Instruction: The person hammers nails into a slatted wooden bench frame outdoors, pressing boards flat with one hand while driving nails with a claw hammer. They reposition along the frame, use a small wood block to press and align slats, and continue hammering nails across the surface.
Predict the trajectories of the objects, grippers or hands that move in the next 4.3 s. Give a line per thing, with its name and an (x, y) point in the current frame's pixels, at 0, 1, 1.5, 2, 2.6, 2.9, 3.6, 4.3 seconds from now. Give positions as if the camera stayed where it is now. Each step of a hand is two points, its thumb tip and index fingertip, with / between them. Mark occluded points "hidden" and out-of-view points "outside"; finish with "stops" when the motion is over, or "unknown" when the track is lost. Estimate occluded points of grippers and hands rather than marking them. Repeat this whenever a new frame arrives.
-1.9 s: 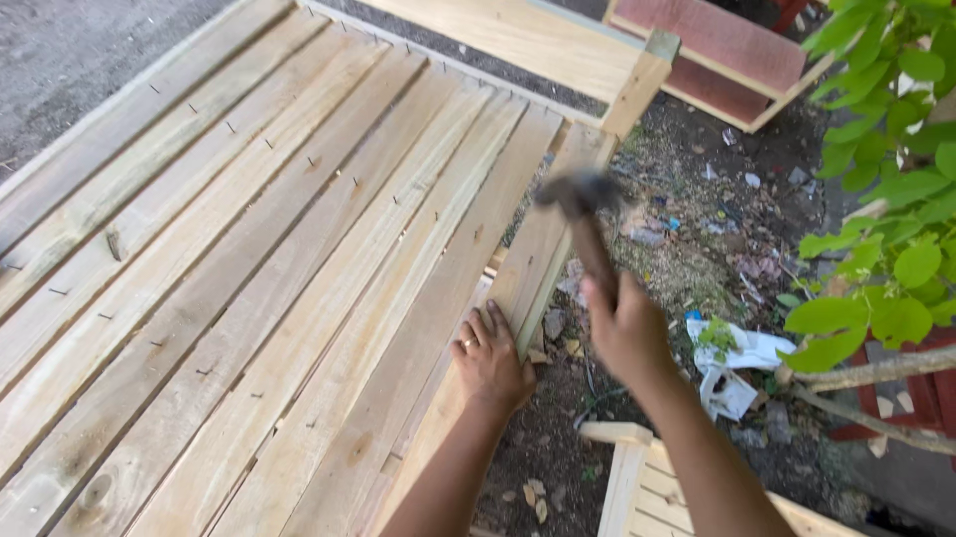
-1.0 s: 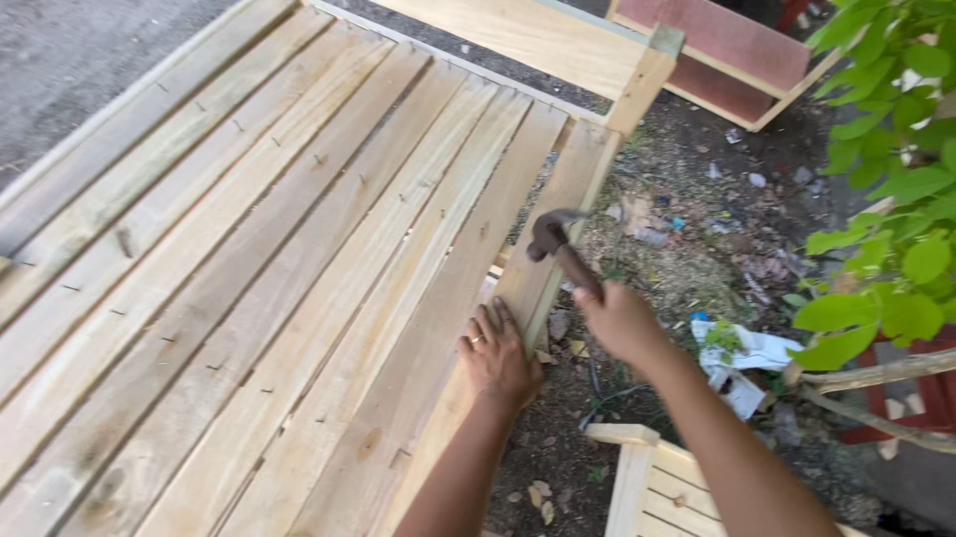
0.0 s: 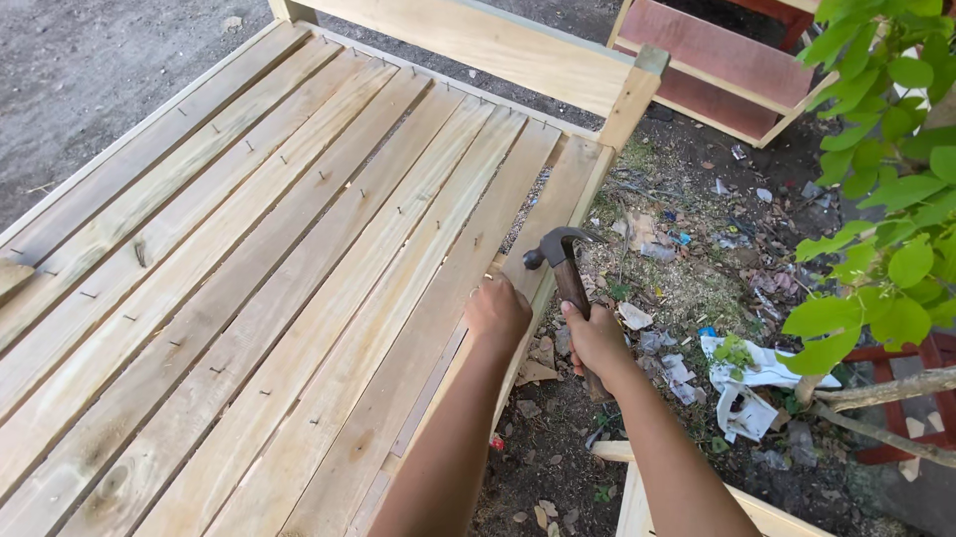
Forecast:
claw hammer: (569, 280) (553, 281) (556, 279) (548, 253) (267, 396) (234, 427) (251, 430) (251, 430)
pinkish wooden slat: (391, 477) (391, 477) (391, 477) (391, 477) (391, 477) outside outside outside
left hand: (513, 290)/(502, 293) (538, 266)/(491, 253) (534, 275)/(490, 244) (420, 333)/(424, 313) outside outside outside outside
right hand: (566, 304)/(570, 324) (547, 307)/(560, 314) (545, 301)/(545, 320) (536, 282)/(538, 298) (318, 422)/(312, 380) (295, 496)/(272, 449) outside/(319, 525) outside/(322, 522)

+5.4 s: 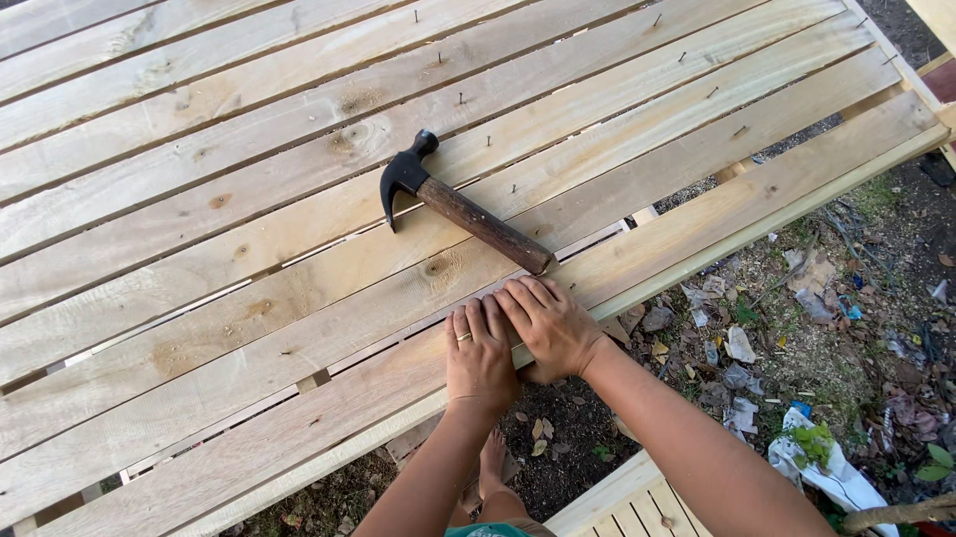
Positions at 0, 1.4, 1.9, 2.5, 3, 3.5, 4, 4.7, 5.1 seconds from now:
claw hammer: (448, 201) (446, 197) (509, 178) (570, 155) (576, 168) stops
small wood block: outside outside outside outside outside outside outside (373, 177) (528, 192)
pinkish wooden slat: (391, 383) (393, 378) (392, 372) (388, 370) (369, 382) stops
left hand: (512, 359)/(484, 294) (503, 358)/(483, 293) (509, 354)/(484, 287) (530, 356)/(495, 279) (382, 228)/(342, 189) (304, 33)/outside (285, 24)/outside (347, 198)/(341, 153) (547, 244)/(528, 218)
right hand: (513, 362)/(502, 292) (480, 239)/(504, 203) (548, 214)/(566, 195) (528, 194)/(546, 167) (364, 124)/(372, 85) (367, 121)/(380, 81) (369, 128)/(383, 87) (421, 187)/(409, 159) (522, 259)/(515, 227)

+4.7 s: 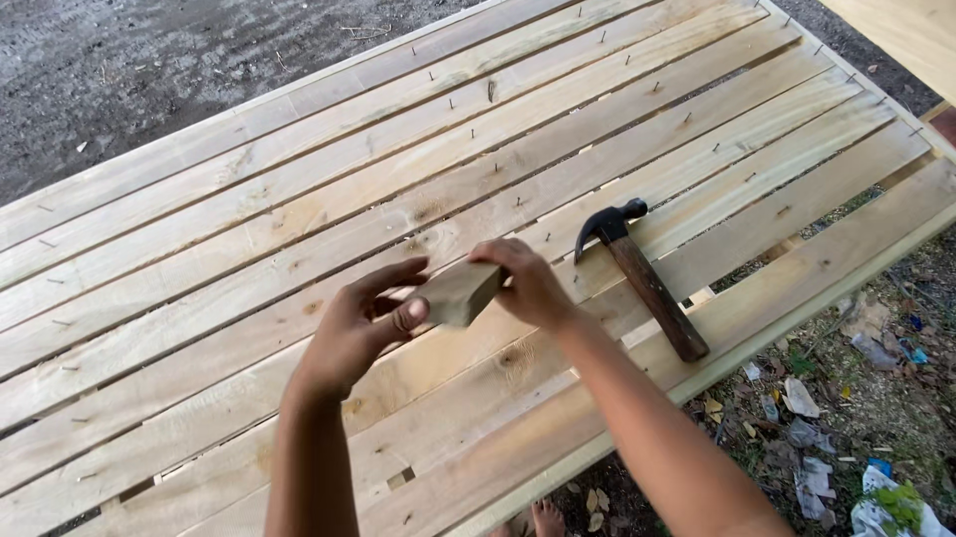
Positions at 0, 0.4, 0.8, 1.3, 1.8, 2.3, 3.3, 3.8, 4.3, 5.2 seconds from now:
claw hammer: (633, 264) (633, 264) (629, 263) (695, 261) (721, 415) (787, 393) (741, 421) (686, 396) (722, 478) (738, 442)
small wood block: (460, 292) (599, 293) (586, 332) (605, 347) (598, 349) (607, 338) (608, 356) (610, 372) (596, 375) (615, 367)
left hand: (438, 313)/(421, 265) (619, 338)/(595, 313) (603, 353)/(585, 341) (609, 361)/(597, 341) (609, 361)/(596, 339) (609, 357)/(594, 337) (594, 371)/(590, 343) (642, 432)/(580, 350) (626, 424)/(580, 352) (626, 419)/(585, 347)
right hand: (484, 282)/(474, 259) (587, 347)/(576, 314) (636, 320)/(639, 283) (712, 330)/(703, 317) (767, 454)/(733, 466) (830, 451)/(782, 464) (773, 468)/(733, 483) (718, 439)/(695, 461) (747, 508)/(714, 499) (768, 489)/(733, 507)

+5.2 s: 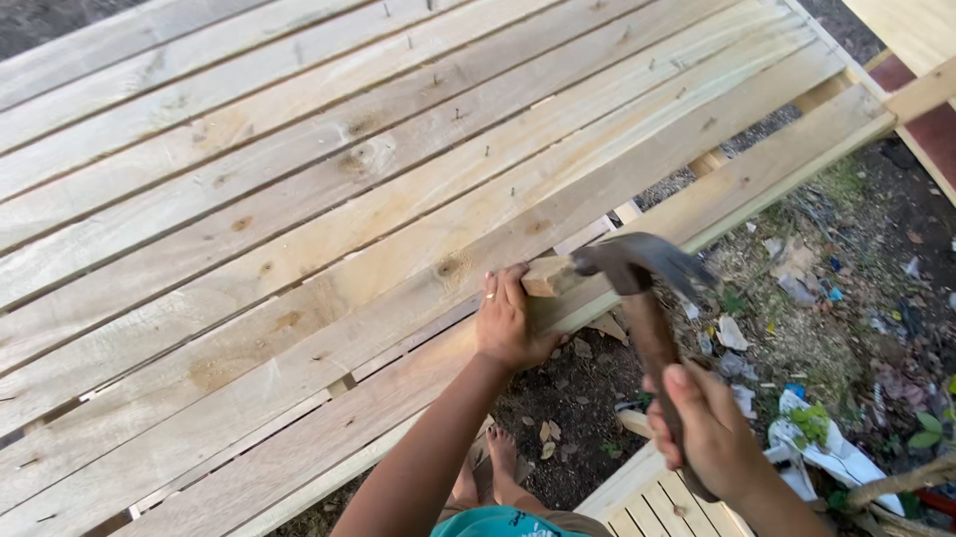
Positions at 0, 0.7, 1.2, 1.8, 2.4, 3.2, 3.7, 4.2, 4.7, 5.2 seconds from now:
claw hammer: (650, 328) (629, 328) (655, 316) (658, 309) (608, 193) (612, 213) (459, 185) (405, 172) stops
small wood block: (550, 279) (553, 278) (556, 316) (546, 259) (561, 309) (481, 215) (369, 256) (257, 336) (303, 368) (202, 426)
wooden slat with a dark knot: (370, 322) (370, 322) (366, 319) (362, 324) (362, 324) (362, 324) (362, 324) (381, 301) (357, 310) (213, 381)
left hand: (563, 332)/(524, 266) (556, 335)/(523, 272) (529, 319)/(531, 290) (541, 284)/(522, 264) (538, 308)/(535, 282) (489, 229)/(462, 201) (329, 222)/(331, 233) (165, 313)/(190, 312) (233, 329)/(229, 341) (106, 415)/(128, 413)
right hand: (675, 370)/(648, 393) (639, 359)/(619, 377) (663, 352)/(637, 372) (667, 342)/(639, 365) (606, 239)/(613, 251) (607, 248)/(607, 265) (483, 224)/(487, 197) (352, 297)/(338, 244) (351, 290)/(333, 246) (235, 372)/(201, 324)

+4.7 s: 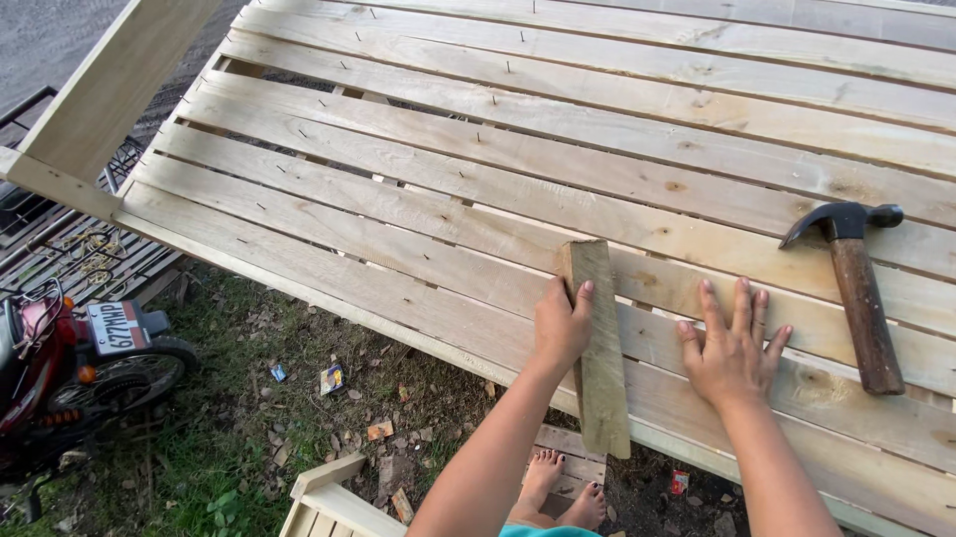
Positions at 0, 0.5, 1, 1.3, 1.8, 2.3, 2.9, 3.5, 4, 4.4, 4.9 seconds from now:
claw hammer: (857, 280) (857, 280) (857, 280) (857, 280) (857, 280) (857, 280) outside outside outside outside outside
small wood block: (599, 348) (510, 316) (509, 334) (749, 336) outside (935, 442) (926, 460) (901, 492) (914, 479) (908, 478) (922, 492)
wooden slat with a dark knot: (650, 337) (548, 300) (573, 327) (624, 357) (789, 416) stops
left hand: (589, 278)/(570, 280) (484, 260)/(483, 265) (502, 275)/(487, 284) (739, 311)/(708, 274) outside (941, 482)/(942, 418) (918, 492)/(901, 445) (892, 514)/(886, 477) (906, 507)/(879, 452) (903, 512)/(875, 459) (888, 505)/(865, 460)
right hand: (682, 328)/(704, 284) (567, 308)/(579, 258) (567, 326)/(551, 308) (795, 381)/(774, 361) (922, 443)/(914, 419) (919, 369)/(929, 338) outside outside outside outside outside

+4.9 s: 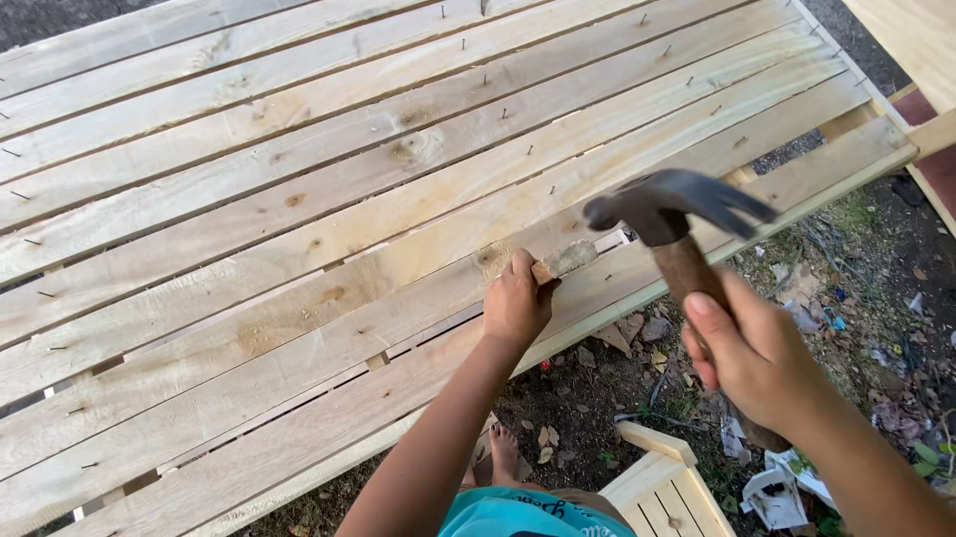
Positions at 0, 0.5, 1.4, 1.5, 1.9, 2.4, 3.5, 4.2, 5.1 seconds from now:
claw hammer: (684, 265) (695, 286) (646, 332) (685, 318) (723, 301) (697, 298) (668, 252) (650, 238) (650, 238)
small wood block: (563, 263) (565, 272) (560, 288) (573, 286) (573, 324) (561, 259) (561, 263) (559, 255) (520, 290)
wooden slat with a dark knot: (409, 307) (409, 307) (409, 307) (409, 307) (420, 299) (411, 307) (411, 307) (399, 319) (397, 329)
left hand: (558, 285)/(531, 270) (558, 296)/(536, 272) (549, 319)/(539, 275) (548, 314)/(539, 274) (553, 329)/(551, 296) (553, 283)/(534, 262) (553, 282)/(524, 267) (490, 256)/(476, 221) (492, 296)/(471, 254)
right hand: (682, 304)/(674, 315) (688, 321)/(671, 326) (648, 353)/(637, 344) (682, 345)/(663, 344) (717, 322)/(700, 332) (691, 320)/(676, 336) (659, 273)/(663, 278) (525, 255)/(570, 231) (496, 287)/(528, 267)

